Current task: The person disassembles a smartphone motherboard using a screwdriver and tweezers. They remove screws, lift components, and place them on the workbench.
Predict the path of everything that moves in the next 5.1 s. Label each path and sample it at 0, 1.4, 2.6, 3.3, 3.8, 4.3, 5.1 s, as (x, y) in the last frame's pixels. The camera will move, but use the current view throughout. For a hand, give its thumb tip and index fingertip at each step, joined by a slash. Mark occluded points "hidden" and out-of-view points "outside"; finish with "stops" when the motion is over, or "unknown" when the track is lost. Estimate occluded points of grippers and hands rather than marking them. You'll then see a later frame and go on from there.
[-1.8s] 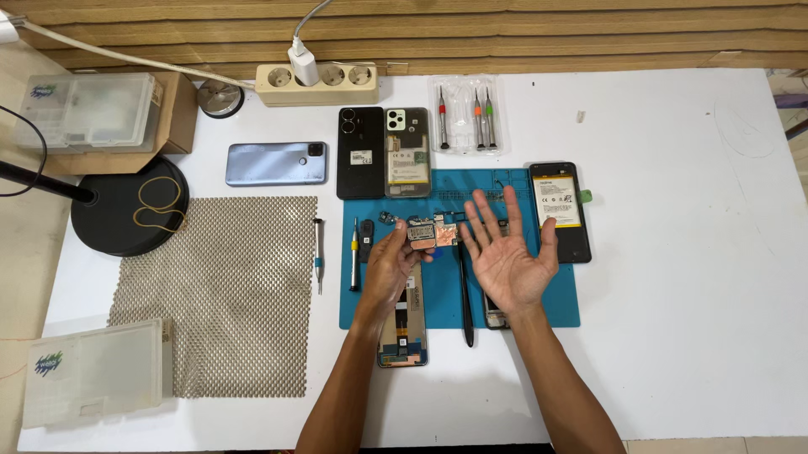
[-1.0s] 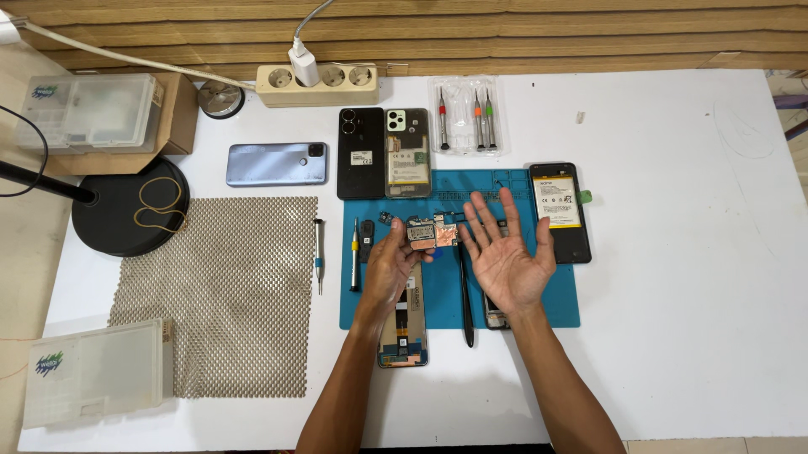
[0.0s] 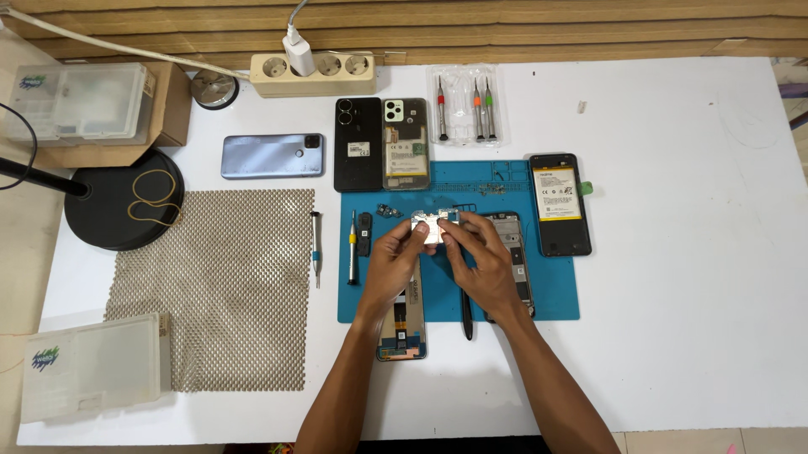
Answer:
smartphone motherboard: (434, 226) (438, 224) (468, 229) (457, 225) (449, 228) stops
yellow-banded precision screwdriver: (352, 248) (352, 248) (352, 236) (412, 247) stops
left hand: (427, 228)/(438, 229) (427, 227)/(436, 221) (361, 223)/(342, 220) (430, 238)/(428, 233) (437, 240)/(433, 236) stops
right hand: (443, 241)/(440, 224) (446, 238)/(440, 221) (482, 213)/(469, 208) (456, 231)/(454, 211) stops

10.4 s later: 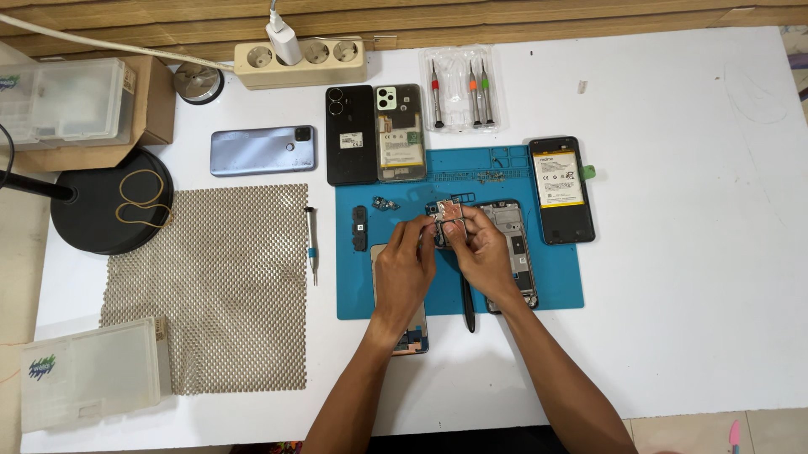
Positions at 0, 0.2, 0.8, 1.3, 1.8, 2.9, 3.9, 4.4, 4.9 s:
yellow-banded precision screwdriver: hidden hidden hidden hidden hidden hidden hidden (407, 243) (390, 238)
left hand: (430, 230)/(428, 220) (430, 230)/(428, 220) (432, 229)/(430, 222) (435, 228)/(435, 223) (435, 230)/(433, 222) (438, 232)/(434, 226) (437, 230)/(434, 224) (431, 229)/(427, 219) (405, 223)/(407, 213)
right hand: (446, 226)/(444, 212) (446, 227)/(444, 213) (447, 226)/(445, 211) (446, 227)/(443, 211) (447, 227)/(446, 211) (445, 231)/(440, 217) (445, 232)/(446, 216) (451, 226)/(461, 198) (460, 220)/(468, 192)

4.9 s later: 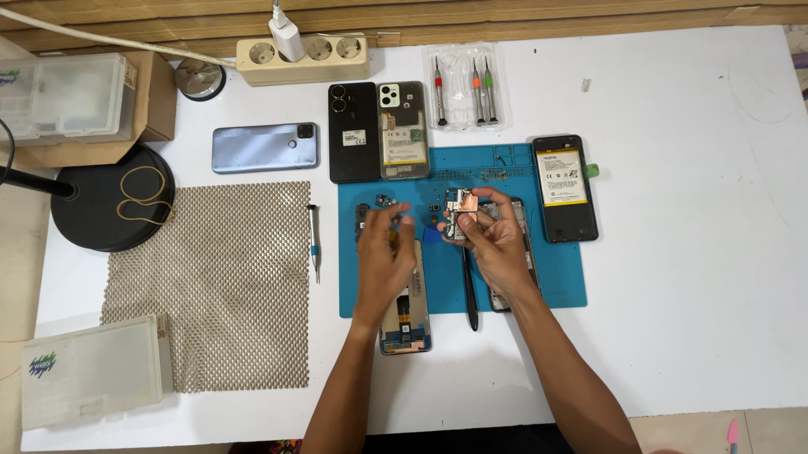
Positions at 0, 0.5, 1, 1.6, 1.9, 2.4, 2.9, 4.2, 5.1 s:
smartphone motherboard: (461, 214) (464, 212) (468, 211) (470, 211) (470, 210) (472, 209) (450, 217) (434, 224) (433, 221)
yellow-banded precision screwdriver: (393, 237) (355, 221) (350, 231) (351, 231) (352, 238) stops
left hand: (407, 222)/(409, 212) (361, 212)/(355, 198) (356, 218)/(347, 206) (360, 212)/(342, 202) (428, 229)/(429, 218) (449, 240)/(450, 229) (438, 229)/(440, 214) (425, 225)/(431, 216) (424, 221)/(429, 212)
right hand: (463, 219)/(471, 191) (472, 214)/(475, 189) (480, 210)/(474, 187) (482, 209)/(471, 190) (480, 211)/(477, 186) (480, 212)/(486, 178) (453, 229)/(457, 205) (454, 224)/(451, 213) (447, 231)/(444, 214)

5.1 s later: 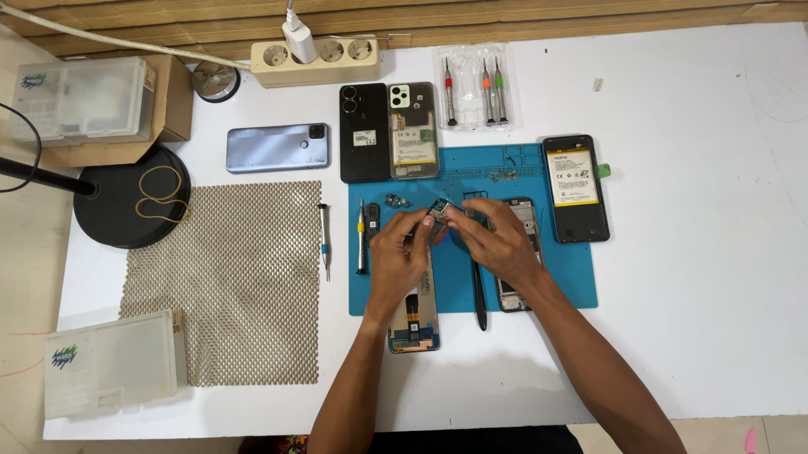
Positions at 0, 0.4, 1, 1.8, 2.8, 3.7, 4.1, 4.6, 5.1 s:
small copper foil piece: hidden hidden hidden (465, 212) (470, 206) (466, 214) (467, 216) (466, 212) (470, 195)
right hand: (454, 230)/(450, 214) (463, 226)/(454, 217) (465, 225)/(458, 219) (469, 216)/(465, 210) (463, 227)/(472, 185) (465, 220)/(466, 214) (469, 215)/(469, 207) (467, 216)/(464, 207) (479, 204)/(474, 188)

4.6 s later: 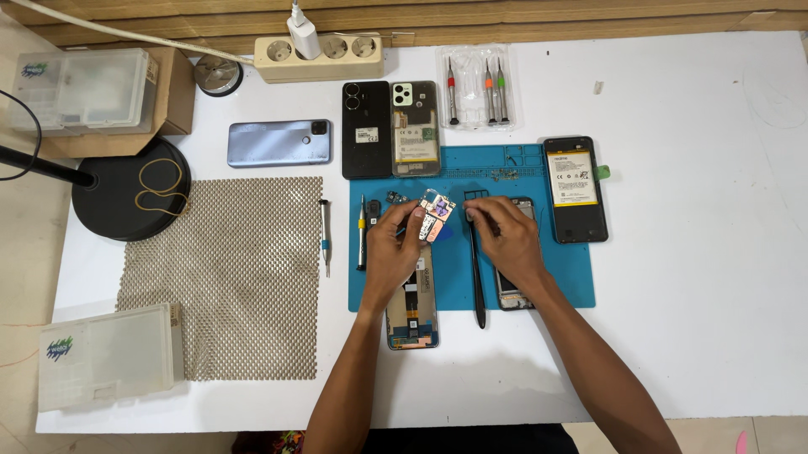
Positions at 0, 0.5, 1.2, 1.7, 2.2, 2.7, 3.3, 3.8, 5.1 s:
smartphone motherboard: (434, 217) (433, 216) (444, 216) (453, 212) (455, 214) (456, 212) (457, 212) (458, 214) (461, 206)
small copper foil piece: (468, 211) (473, 193) (473, 194) (473, 194) (473, 194) (473, 194) (473, 194) (473, 194) hidden
left hand: (423, 211)/(428, 204) (422, 210)/(428, 202) (437, 217)/(443, 206) (449, 221)/(451, 205) (453, 225)/(455, 208) (449, 222)/(451, 207) (454, 223)/(456, 206) (451, 222)/(454, 207) (383, 207)/(376, 202)
right hand: (470, 215)/(467, 205) (481, 202)/(477, 187) (451, 229)/(456, 203) (458, 222)/(460, 208) (459, 225)/(463, 212) (460, 222)/(468, 207) (461, 224)/(463, 211) (477, 211)/(478, 199) (472, 213)/(467, 202)

